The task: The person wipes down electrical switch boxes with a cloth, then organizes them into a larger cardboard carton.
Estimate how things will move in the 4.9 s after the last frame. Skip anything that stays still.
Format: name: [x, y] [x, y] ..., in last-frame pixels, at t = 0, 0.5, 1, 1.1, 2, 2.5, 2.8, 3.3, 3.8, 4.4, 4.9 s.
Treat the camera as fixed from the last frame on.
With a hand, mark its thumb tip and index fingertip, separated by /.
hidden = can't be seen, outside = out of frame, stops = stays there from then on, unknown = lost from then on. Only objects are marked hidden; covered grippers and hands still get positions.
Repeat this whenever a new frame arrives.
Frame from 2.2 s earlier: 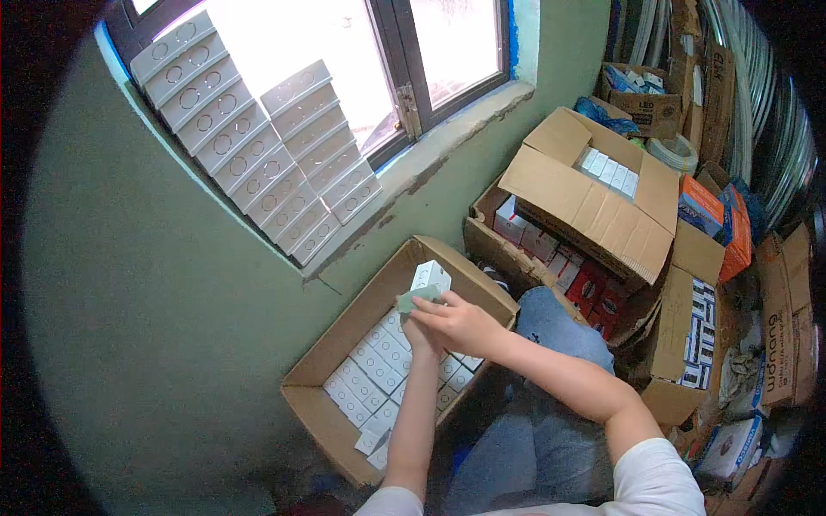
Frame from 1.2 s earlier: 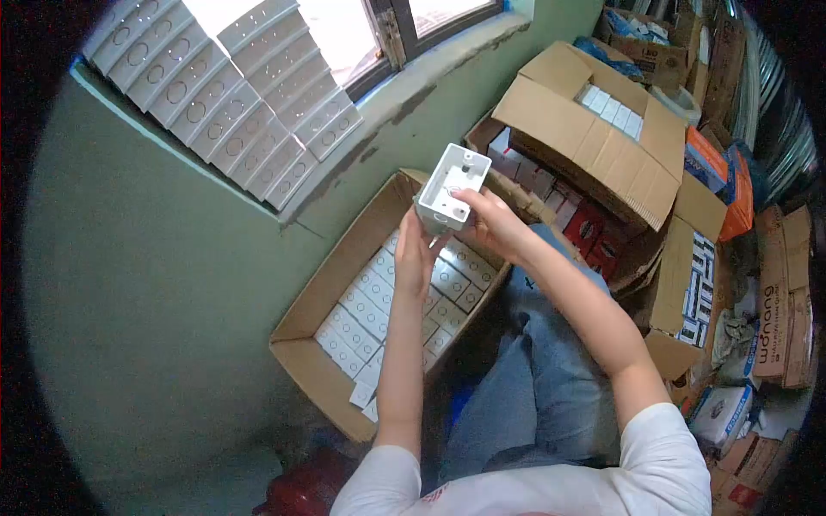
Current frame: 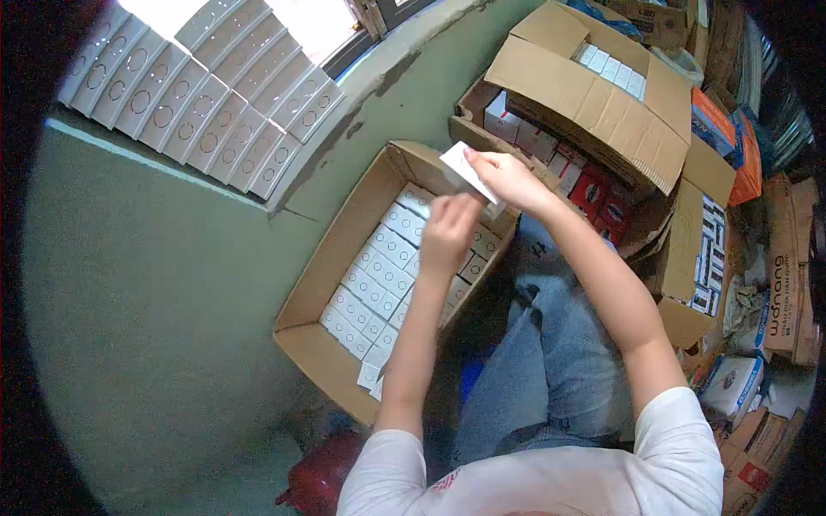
white plastic switch box: [470, 174] [480, 171] [470, 172] [455, 176] [433, 193] [443, 183] [423, 187] [425, 192] [451, 185] [447, 201] [453, 190]
green cleaning cloth: [470, 203] [475, 202] [476, 225] [470, 224] [454, 233] [464, 225] [425, 222] [416, 219] [457, 212] [449, 215] [424, 197]
left hand: [471, 220]/[474, 203] [480, 225]/[493, 204] [486, 227]/[485, 207] [478, 223]/[476, 205] [455, 218]/[454, 201] [459, 212]/[459, 196] [402, 206]/[415, 186] [416, 204]/[418, 188] [464, 217]/[461, 196] [441, 198]/[447, 189] [420, 196]/[407, 184]
right hand: [466, 154]/[466, 167] [474, 150]/[478, 173] [469, 155]/[473, 156] [457, 159]/[459, 159] [430, 192]/[431, 170] [443, 179]/[441, 158] [427, 194]/[423, 160] [430, 214]/[421, 160] [444, 171]/[451, 170] [438, 173]/[436, 188] [462, 154]/[452, 166]

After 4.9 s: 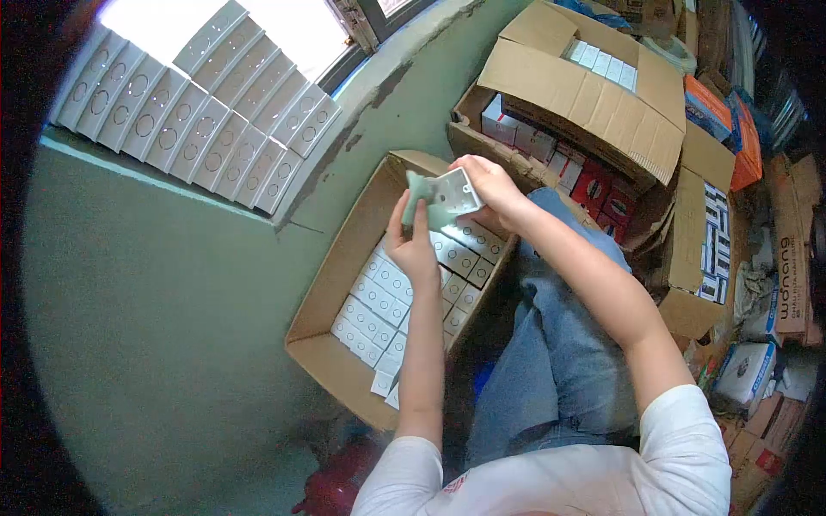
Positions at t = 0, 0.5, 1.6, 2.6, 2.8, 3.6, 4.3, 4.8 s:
white plastic switch box: [453, 195] [451, 208] [414, 115] [349, 75] stops
green cleaning cloth: [425, 204] [432, 213] [379, 210] [414, 203] [421, 198] [463, 209] [461, 246] [456, 193]
white plastic switch box: [385, 378] [385, 378] [385, 378] [385, 378] [385, 378] [386, 341] [440, 196] [441, 190]
left hand: [420, 203]/[407, 192] [435, 216]/[425, 210] [372, 215]/[362, 218] [406, 205]/[396, 203] [415, 201]/[396, 184] [402, 344]/[387, 338] [466, 218]/[430, 190] [466, 222]/[437, 192]
right hand: [458, 159]/[450, 172] [447, 175]/[442, 186] [414, 120]/[427, 102] [355, 108]/[359, 102] [409, 205]/[411, 192] [455, 209]/[453, 189] [482, 234]/[446, 233] [477, 196]/[447, 180]

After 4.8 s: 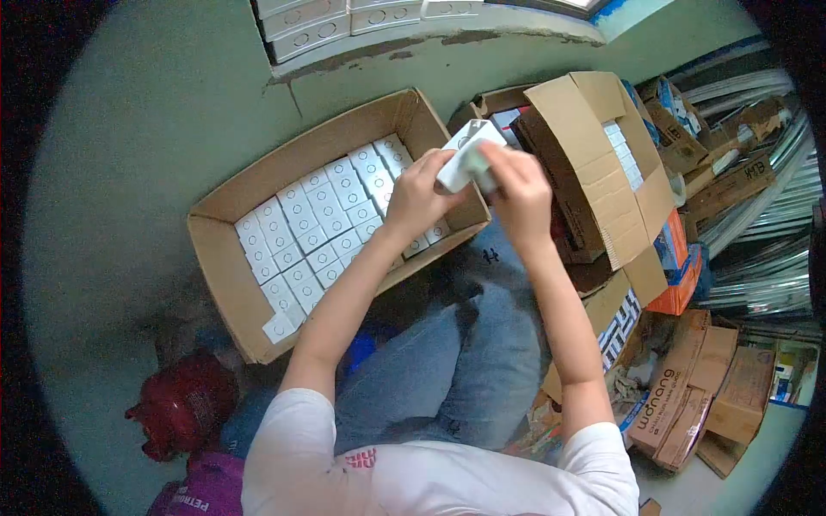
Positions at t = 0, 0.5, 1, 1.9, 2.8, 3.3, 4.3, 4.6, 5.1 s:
green cleaning cloth: [480, 165] [495, 151] [481, 162] [471, 179] [464, 188] [519, 161] [492, 167] [476, 180] [475, 179]
white plastic switch box: [467, 154] [466, 154] [468, 156] [471, 161] [464, 159] [477, 178] [468, 183] stops
left hand: [458, 194]/[456, 151] [457, 196]/[451, 156] [460, 194]/[450, 162] [460, 201]/[447, 169] [455, 198]/[443, 168] [472, 203]/[464, 164] [450, 178]/[449, 176] [441, 170]/[443, 170] [447, 172]/[448, 177]
right hand: [494, 180]/[484, 149] [503, 167]/[500, 137] [494, 182]/[485, 146] [489, 190]/[476, 162] [482, 203]/[465, 174] [511, 171]/[519, 153] [498, 182]/[495, 158] [485, 199]/[478, 171] [484, 191]/[481, 160]

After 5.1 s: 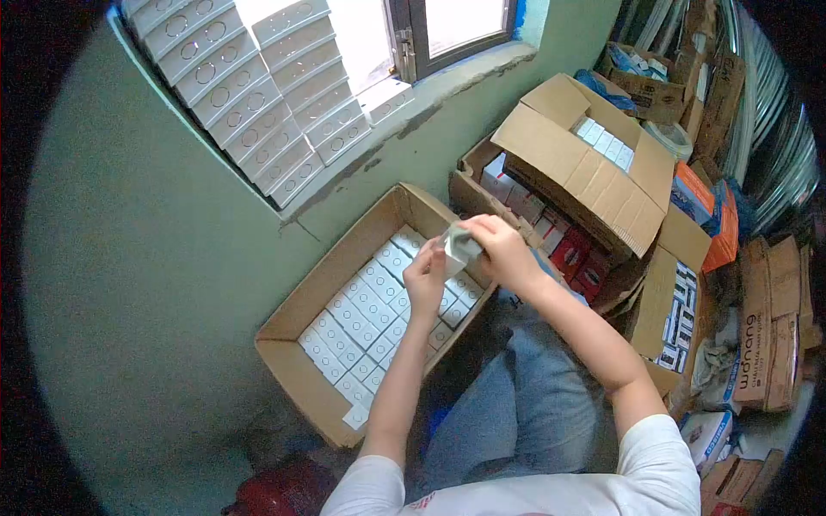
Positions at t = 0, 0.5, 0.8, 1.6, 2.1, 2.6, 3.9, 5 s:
green cleaning cloth: [462, 244] [476, 228] [479, 220] [455, 243] [445, 255] [427, 273] [477, 209] [450, 241]
white plastic switch box: [450, 253] [458, 251] [461, 253] [439, 260] [433, 252] [432, 246] [448, 246] [449, 259]
left hand: [440, 247]/[447, 249] [441, 249]/[448, 245] [444, 253]/[452, 240] [405, 245]/[425, 262] [391, 252]/[409, 268] [390, 244]/[406, 268] [411, 239]/[431, 243] [443, 247]/[453, 243]
right hand: [475, 250]/[460, 227] [483, 239]/[475, 217] [475, 233]/[469, 224] [468, 254]/[452, 232] [462, 261]/[445, 239] [448, 277]/[428, 261] [474, 227]/[479, 207] [469, 254]/[457, 234]

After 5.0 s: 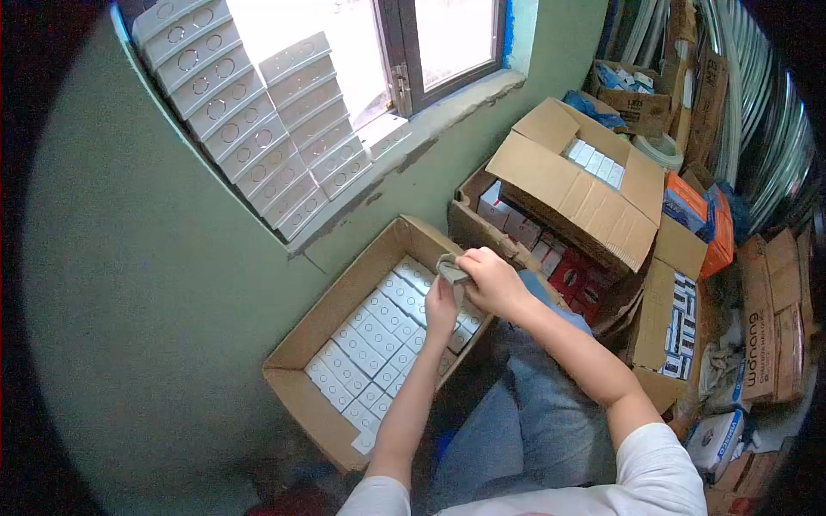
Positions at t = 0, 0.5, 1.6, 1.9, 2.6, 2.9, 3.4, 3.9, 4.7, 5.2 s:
green cleaning cloth: [450, 270] [448, 290] [466, 258] [457, 263] [444, 267] [440, 282] [435, 298] [434, 301] [468, 281] [471, 262]
white plastic switch box: [450, 286] [448, 287] [456, 284] [459, 262] [436, 280] [436, 276] [439, 277] [444, 274] [455, 267] [453, 265]
left hand: [444, 275]/[453, 271] [423, 279]/[445, 288] [430, 266]/[448, 265] [444, 272]/[452, 267] [406, 280]/[428, 278] [402, 281]/[423, 288] [393, 283]/[416, 288] [407, 282]/[424, 288] [468, 294]/[440, 262] [448, 290]/[437, 263]
right hand: [469, 281]/[457, 262] [465, 296]/[448, 280] [480, 272]/[469, 254] [470, 269]/[456, 247] [462, 277]/[445, 256] [459, 292]/[443, 270] [454, 302]/[434, 282] [452, 306]/[431, 286] [477, 282]/[475, 277] [483, 271]/[480, 264]

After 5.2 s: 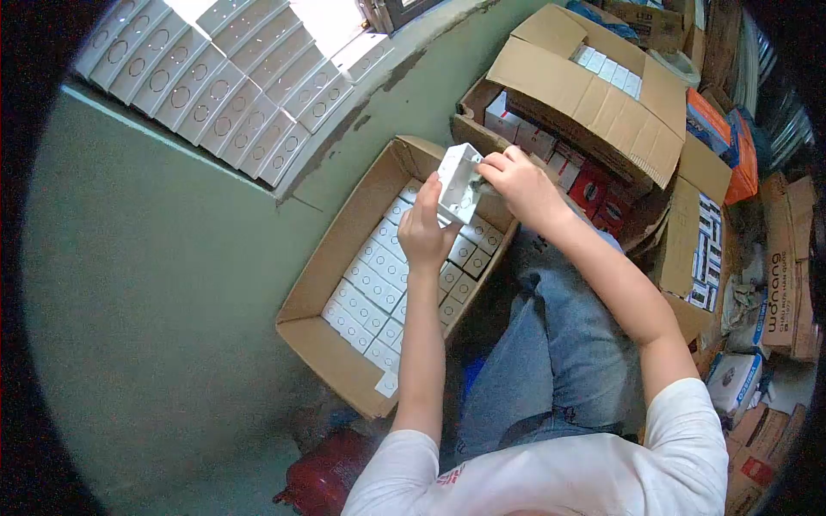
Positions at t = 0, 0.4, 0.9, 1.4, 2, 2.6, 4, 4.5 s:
green cleaning cloth: [479, 178] [476, 211] [482, 203] [487, 181] [493, 171] [483, 172] [479, 169] [469, 196]
white plastic switch box: [458, 183] [464, 184] [473, 187] [463, 184] [476, 184] [470, 186] [466, 188] [416, 72]
left hand: [456, 211]/[439, 182] [460, 213]/[443, 186] [466, 216]/[449, 183] [466, 212]/[440, 181] [479, 211]/[452, 181] [481, 212]/[444, 179] [479, 215]/[441, 182] [446, 92]/[386, 39]
right hand: [494, 187]/[489, 179] [486, 212]/[474, 201] [486, 216]/[476, 199] [491, 190]/[482, 175] [497, 169]/[509, 158] [494, 175]/[494, 155] [495, 168]/[492, 151] [476, 193]/[470, 193]

